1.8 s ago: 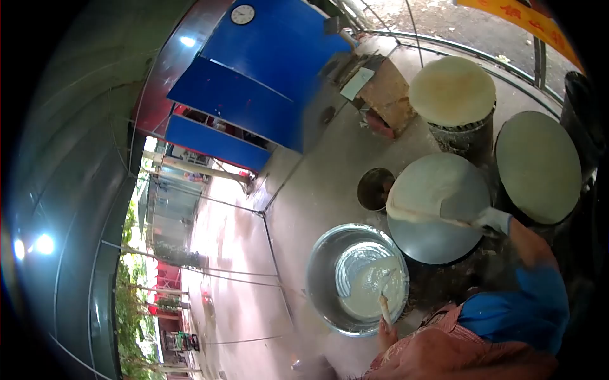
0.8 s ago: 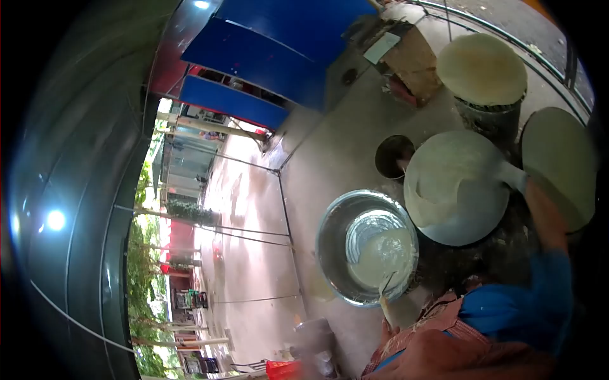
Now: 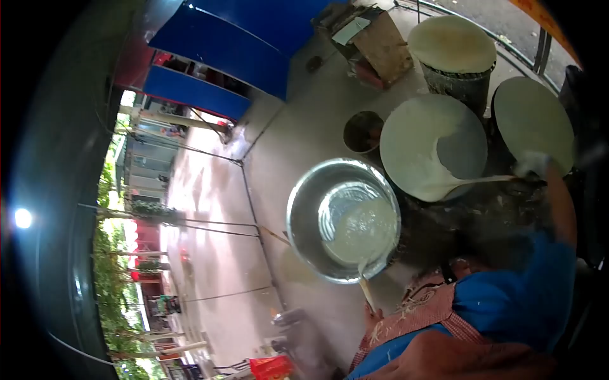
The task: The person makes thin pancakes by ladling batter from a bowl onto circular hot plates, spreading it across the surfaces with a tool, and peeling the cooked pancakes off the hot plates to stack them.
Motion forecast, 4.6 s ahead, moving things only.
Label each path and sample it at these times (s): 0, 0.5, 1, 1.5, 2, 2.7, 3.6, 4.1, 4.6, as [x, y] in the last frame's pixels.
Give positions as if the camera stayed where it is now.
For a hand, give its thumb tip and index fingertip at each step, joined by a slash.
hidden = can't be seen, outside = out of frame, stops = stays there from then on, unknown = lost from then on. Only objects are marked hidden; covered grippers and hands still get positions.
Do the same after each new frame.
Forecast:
metal ladle with wooden handle: [364, 284] [342, 287] [342, 299] [376, 282] [389, 269] [378, 269] [411, 196] [410, 248] [351, 268]
long flat wooden spreader: [478, 180] [436, 214] [473, 188] [456, 186] [493, 160] [459, 170] [479, 164] [436, 209] [367, 249]
left hand: [378, 307]/[366, 297] [352, 317]/[351, 308] [347, 323]/[350, 329] [371, 304]/[370, 314] [387, 293]/[384, 301] [375, 290]/[377, 291] [417, 203]/[416, 211] [404, 262]/[410, 264] [355, 270]/[355, 275]
right hand: [519, 178]/[520, 177] [453, 244]/[456, 238] [478, 219]/[479, 217] [475, 216]/[478, 214] [499, 183]/[501, 183] [481, 202]/[481, 199] [500, 203]/[503, 201] [474, 240]/[479, 226] [391, 245]/[395, 241]

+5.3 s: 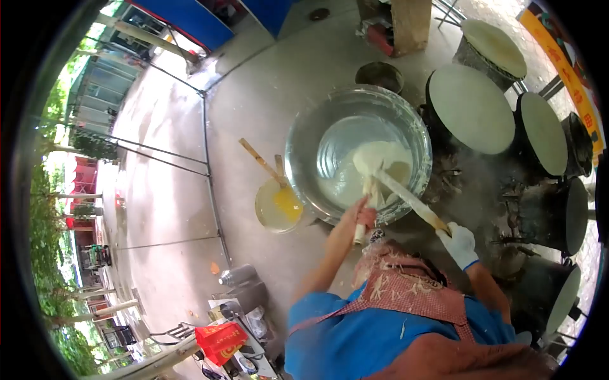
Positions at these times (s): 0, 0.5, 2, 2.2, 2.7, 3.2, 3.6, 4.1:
metal ladle with wooden handle: [366, 193] [347, 143] [518, 367] [538, 372] [541, 322] [539, 319] [538, 320] [540, 307]
long flat wooden spreader: [411, 200] [408, 147] outside outside [514, 373] outside outside [509, 367]
left hand: [365, 195]/[363, 209] [331, 155]/[329, 182] [518, 358]/[521, 363] [533, 364]/[538, 368] [539, 308]/[541, 313] [536, 308]/[541, 311] [534, 311]/[540, 312] [533, 305]/[539, 299]
right hand: [440, 230]/[449, 227] [439, 205]/[440, 201] [483, 376]/[480, 376] [485, 379]/[484, 377] [505, 371]/[500, 371] [490, 379]/[488, 377] stops

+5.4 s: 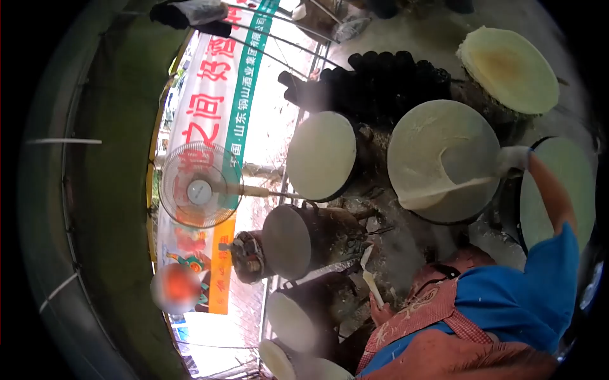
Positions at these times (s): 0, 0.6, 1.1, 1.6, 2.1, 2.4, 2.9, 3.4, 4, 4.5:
metal ladle with wooden handle: [369, 278] [357, 283] [338, 302] [345, 314] [365, 299] [386, 283] [380, 292] [359, 293] [391, 225] [381, 255]
long flat wooden spreader: [455, 187] [503, 215] [466, 247] [455, 236] [475, 224] [471, 225] [453, 181] [496, 182] [507, 200] [431, 230]
left hand: [386, 303]/[371, 291] [368, 309]/[357, 296] [344, 329]/[344, 315] [347, 335]/[349, 340] [361, 319]/[361, 326] [377, 308]/[376, 316] [373, 311]/[371, 321] [357, 308]/[355, 316] [396, 240]/[391, 246] [384, 265]/[389, 272]
right hand: [498, 173]/[496, 171] [543, 244]/[540, 242] [464, 276]/[468, 271] [459, 261]/[463, 255] [485, 253]/[487, 250] [490, 249]/[494, 243] [483, 210]/[487, 203] [501, 214]/[501, 211] [511, 230]/[514, 229] [458, 272]/[463, 261]

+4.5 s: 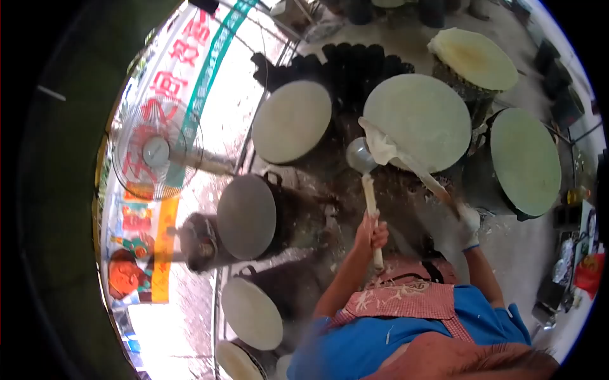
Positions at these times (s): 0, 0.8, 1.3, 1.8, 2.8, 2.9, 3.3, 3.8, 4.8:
metal ladle with wooden handle: [369, 194] [352, 349] [344, 364] [335, 354] [336, 360] [324, 361] [307, 367] [327, 368] outside
long flat wooden spreader: [417, 169] [276, 268] [276, 290] [289, 323] [159, 321] [147, 319] [183, 360] [185, 368] outside
thin round pancake: [252, 313] [252, 313] [252, 313] [252, 313] [195, 305] [185, 300] [169, 301] [205, 376] [238, 365]
left hand: [374, 205]/[379, 213] [364, 350]/[372, 352] [361, 367]/[370, 370] [352, 356]/[361, 359] [352, 362]/[361, 364] [341, 364]/[348, 365] [321, 367]/[327, 368] [337, 365]/[339, 361] outside
right hand: [449, 209]/[453, 196] [304, 254]/[307, 246] [293, 271]/[293, 262] [289, 290]/[283, 288] [171, 299]/[169, 293] [159, 296]/[157, 291] [169, 343]/[169, 342] [176, 357]/[180, 356] [262, 379]/[260, 377]

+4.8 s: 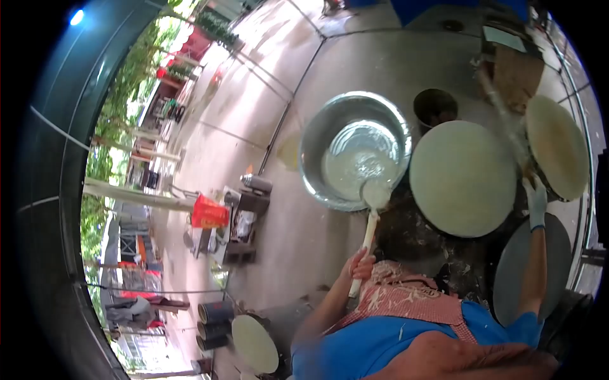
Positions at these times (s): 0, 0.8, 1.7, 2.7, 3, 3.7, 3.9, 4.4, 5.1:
metal ladle with wooden handle: [370, 228] [338, 186] [266, 169] [542, 305] [545, 287] [578, 254] [565, 243] [486, 252] [487, 259]
long flat wooden spreader: [505, 122] [359, 190] [329, 189] [514, 368] [525, 351] [543, 324] [552, 303] [533, 340] [547, 324]
left hand: [362, 250]/[370, 245] [341, 187]/[338, 191] [265, 175]/[256, 182] [526, 312]/[528, 310] [532, 290]/[544, 281] [555, 251]/[571, 249] [539, 250]/[554, 237] [455, 254]/[472, 245] [454, 271]/[470, 257]
right hand: [525, 179]/[530, 173] [368, 207]/[379, 208] [347, 228]/[357, 224] outside [490, 371]/[493, 370] [502, 344]/[502, 343] [521, 328]/[522, 328] [510, 337]/[510, 334] [525, 335]/[524, 332]

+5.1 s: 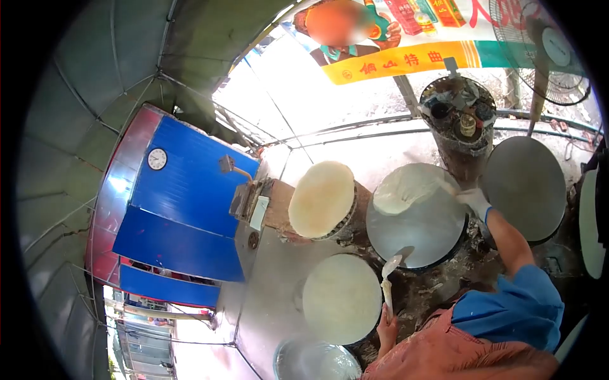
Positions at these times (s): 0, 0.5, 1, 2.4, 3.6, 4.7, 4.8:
metal ladle with wooden handle: [387, 288] [388, 291] [391, 308] [389, 344] [374, 360] [381, 345] [379, 342]
long flat wooden spreader: [440, 182] [412, 214] [416, 214] [479, 234] [455, 240] [431, 239] [439, 227]
left hand: [395, 317]/[384, 305] [399, 318]/[386, 308] [405, 334]/[391, 325] [393, 370]/[383, 360] outside/[383, 370] [383, 361]/[381, 369] [381, 360]/[379, 367]
right hand: [455, 205]/[454, 207] [447, 215]/[448, 218] [449, 203]/[451, 204] [520, 238]/[517, 236] [469, 265]/[470, 263] [458, 260]/[457, 257] [465, 253]/[465, 248]

